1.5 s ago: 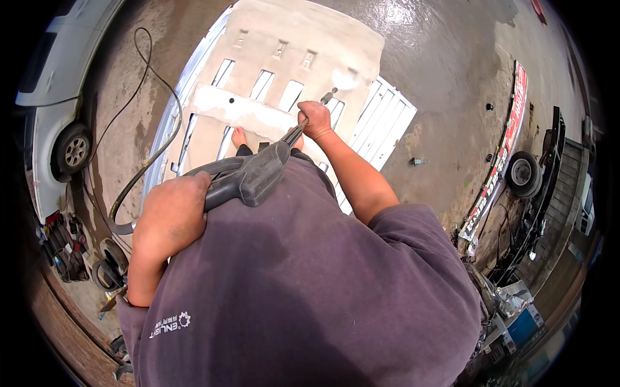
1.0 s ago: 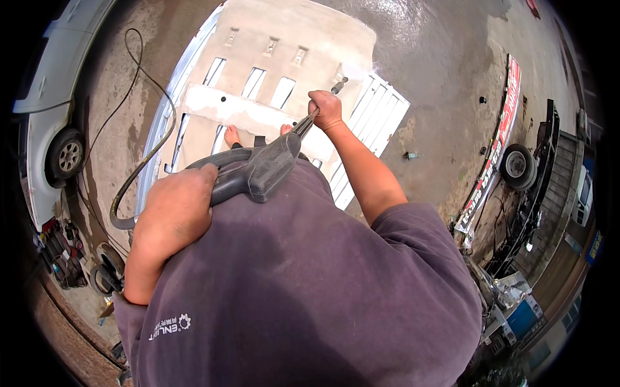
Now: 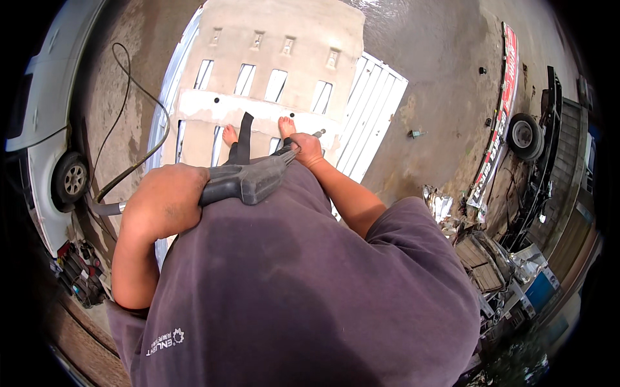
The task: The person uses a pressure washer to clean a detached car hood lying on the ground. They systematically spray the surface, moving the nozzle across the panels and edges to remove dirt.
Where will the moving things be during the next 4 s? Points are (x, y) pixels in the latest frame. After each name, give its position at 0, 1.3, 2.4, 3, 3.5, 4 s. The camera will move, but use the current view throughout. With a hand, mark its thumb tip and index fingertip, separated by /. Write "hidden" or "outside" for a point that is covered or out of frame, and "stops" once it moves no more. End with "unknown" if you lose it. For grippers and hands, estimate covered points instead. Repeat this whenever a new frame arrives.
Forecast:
black pressure washer spray gun: (261, 178) (185, 212) (167, 199) (161, 201) (133, 231) (117, 223)
left hand: (189, 201)/(196, 190) (128, 251)/(131, 246) (119, 252)/(121, 247) (122, 256)/(122, 248) (100, 265)/(100, 263) (89, 260)/(89, 257)
right hand: (293, 140)/(292, 139) (210, 141)/(212, 143) (186, 120)/(182, 119) (171, 122)/(168, 122) (146, 177)/(143, 178) (133, 169)/(129, 169)

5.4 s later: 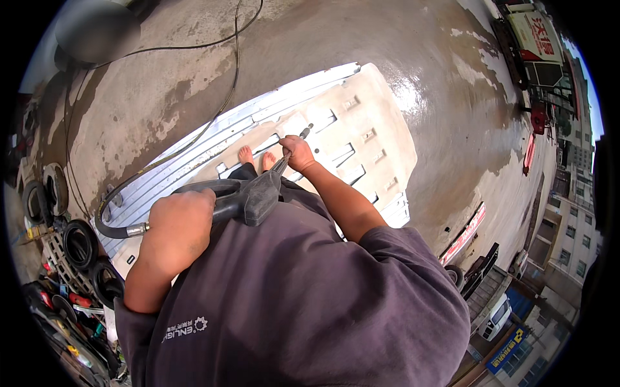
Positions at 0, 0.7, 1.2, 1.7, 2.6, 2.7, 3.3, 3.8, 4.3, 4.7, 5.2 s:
black pressure washer spray gun: (261, 193) (282, 153) (358, 102) (365, 95) (330, 80) (329, 82) (302, 69) (264, 142) (310, 145) (316, 142) (329, 183)
left hand: (197, 216)/(201, 208) (222, 151)/(228, 145) (346, 94)/(345, 80) (368, 89)/(362, 79) (310, 58)/(309, 56) (310, 56)/(311, 54) (261, 31)/(275, 28) (229, 110)/(246, 104) (263, 128)/(276, 114) (298, 116)/(301, 119) (330, 175)/(331, 172)
right hand: (285, 148)/(282, 144) (309, 120)/(307, 114) (373, 84)/(371, 80) (380, 100)/(379, 96) (356, 120)/(360, 118) (353, 126)/(357, 124) (326, 131)/(329, 134) (269, 191)/(271, 193) (317, 192)/(317, 194) (303, 191)/(304, 191) (306, 220)/(309, 218)

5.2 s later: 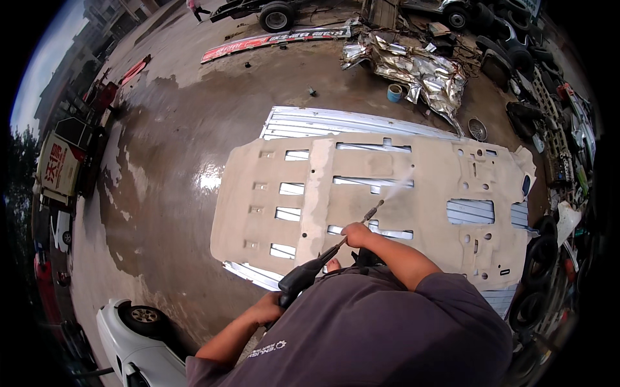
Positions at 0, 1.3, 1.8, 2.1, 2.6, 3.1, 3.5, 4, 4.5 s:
black pressure washer spray gun: (304, 275) (378, 177) (386, 155) (387, 148) (398, 143) (419, 149) (434, 148) stops
left hand: (294, 312)/(293, 304) (422, 186)/(412, 184) (413, 149)/(404, 151) (398, 137)/(389, 143) (401, 122)/(394, 129) (423, 129)/(415, 132) (439, 132)/(430, 134) (445, 137)/(436, 139) (445, 137)/(435, 139)
right hand: (347, 240)/(344, 237) (378, 164)/(379, 162) (398, 152)/(397, 150) (397, 146)/(399, 146) (400, 141)/(404, 141) (410, 149)/(411, 148) (419, 147)/(420, 146) (425, 151)/(424, 150) (421, 148)/(418, 149)

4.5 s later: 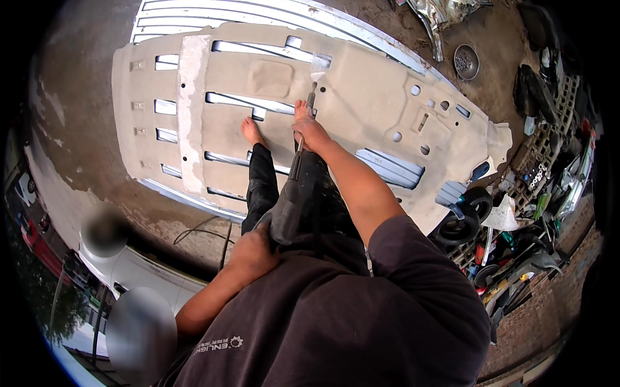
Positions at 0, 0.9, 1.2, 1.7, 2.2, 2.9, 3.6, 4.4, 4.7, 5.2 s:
black pressure washer spray gun: (288, 207) (282, 223) (277, 226) (268, 233) (268, 235) (251, 233) (231, 222) (281, 161) (311, 146) (323, 148)
left hand: (276, 248)/(265, 230) (270, 263)/(259, 244) (261, 263)/(251, 242) (250, 273)/(243, 253) (247, 273)/(241, 258) (230, 279)/(229, 260) (212, 284)/(214, 268) (262, 228)/(256, 217) (303, 204)/(294, 193) (314, 197)/(306, 184)
right hand: (298, 132)/(295, 131) (296, 156)/(292, 153) (290, 155)/(288, 153) (284, 167)/(281, 165) (284, 167)/(280, 164) (265, 161)/(263, 158) (246, 145)/(247, 141) (292, 93)/(290, 88) (315, 88)/(312, 84) (323, 88)/(322, 86)

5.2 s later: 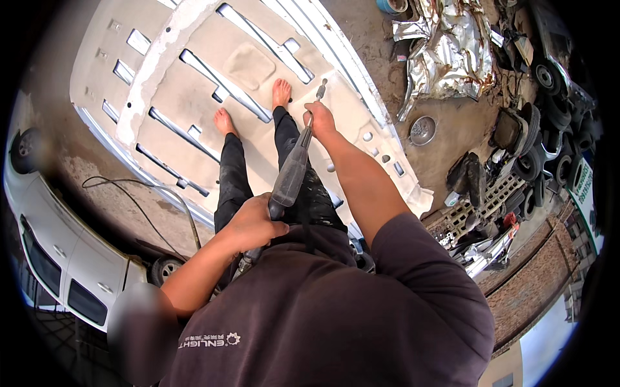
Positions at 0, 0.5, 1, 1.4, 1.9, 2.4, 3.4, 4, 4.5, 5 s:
black pressure washer spray gun: (291, 175) (289, 174) (284, 170) (267, 170) (268, 172) (288, 178) (222, 136) (219, 128) (232, 132) (219, 136)
left hand: (287, 228)/(278, 212) (282, 226)/(276, 208) (277, 222)/(269, 200) (265, 223)/(256, 205) (262, 223)/(255, 204) (268, 228)/(262, 205) (217, 187)/(205, 169) (199, 182)/(192, 165) (197, 185)/(191, 170) (195, 190)/(187, 175)
right hand: (306, 114)/(305, 111) (300, 107)/(298, 102) (294, 100)/(291, 97) (278, 92)/(278, 92) (285, 101)/(282, 97) (301, 112)/(299, 107) (224, 52)/(223, 50) (217, 53)/(214, 51) (232, 59)/(228, 54) (219, 56)/(217, 53)

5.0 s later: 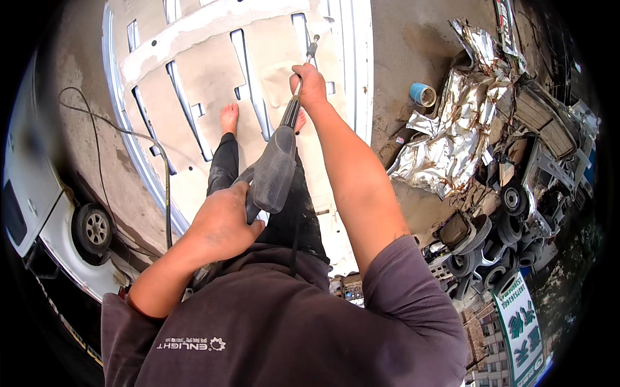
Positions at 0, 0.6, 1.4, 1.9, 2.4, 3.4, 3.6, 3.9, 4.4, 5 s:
black pressure washer spray gun: (275, 167) (290, 219) (313, 248) (316, 251) (315, 251) (313, 244) (310, 246) (309, 259) (297, 267) (307, 284)
left hand: (260, 224)/(245, 199) (272, 265)/(265, 241) (311, 281)/(307, 262) (320, 280)/(318, 266) (317, 278)/(315, 264) (312, 274)/(310, 260) (311, 276)/(310, 263) (306, 283)/(305, 270) (289, 292)/(290, 282) (304, 307)/(306, 297)
right hand: (296, 80)/(294, 75) (320, 162)/(321, 158) (337, 187)/(336, 192) (342, 189)/(341, 192) (346, 191)/(345, 193) (345, 180)/(345, 184) (342, 185)/(342, 188) (342, 206)/(340, 209) (336, 217)/(335, 219) (340, 243)/(339, 244)

